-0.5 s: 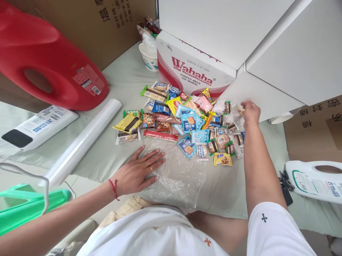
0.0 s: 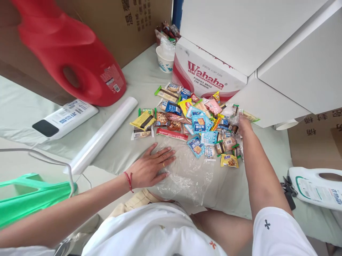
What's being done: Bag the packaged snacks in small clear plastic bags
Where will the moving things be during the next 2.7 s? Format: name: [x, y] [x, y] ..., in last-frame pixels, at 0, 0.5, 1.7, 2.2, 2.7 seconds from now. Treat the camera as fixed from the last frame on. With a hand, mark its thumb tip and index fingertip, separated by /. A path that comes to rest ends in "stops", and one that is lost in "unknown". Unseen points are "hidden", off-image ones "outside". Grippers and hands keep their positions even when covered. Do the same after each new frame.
light blue biscuit packet: [199, 122] [199, 122] [192, 164] [180, 170] [180, 170]
clear plastic bag: [188, 173] [188, 173] [188, 173] [188, 173] [180, 175]
left hand: [167, 173]/[178, 158] [167, 175]/[177, 159] [165, 182]/[177, 155] [157, 186]/[172, 170] [158, 169]/[161, 169]

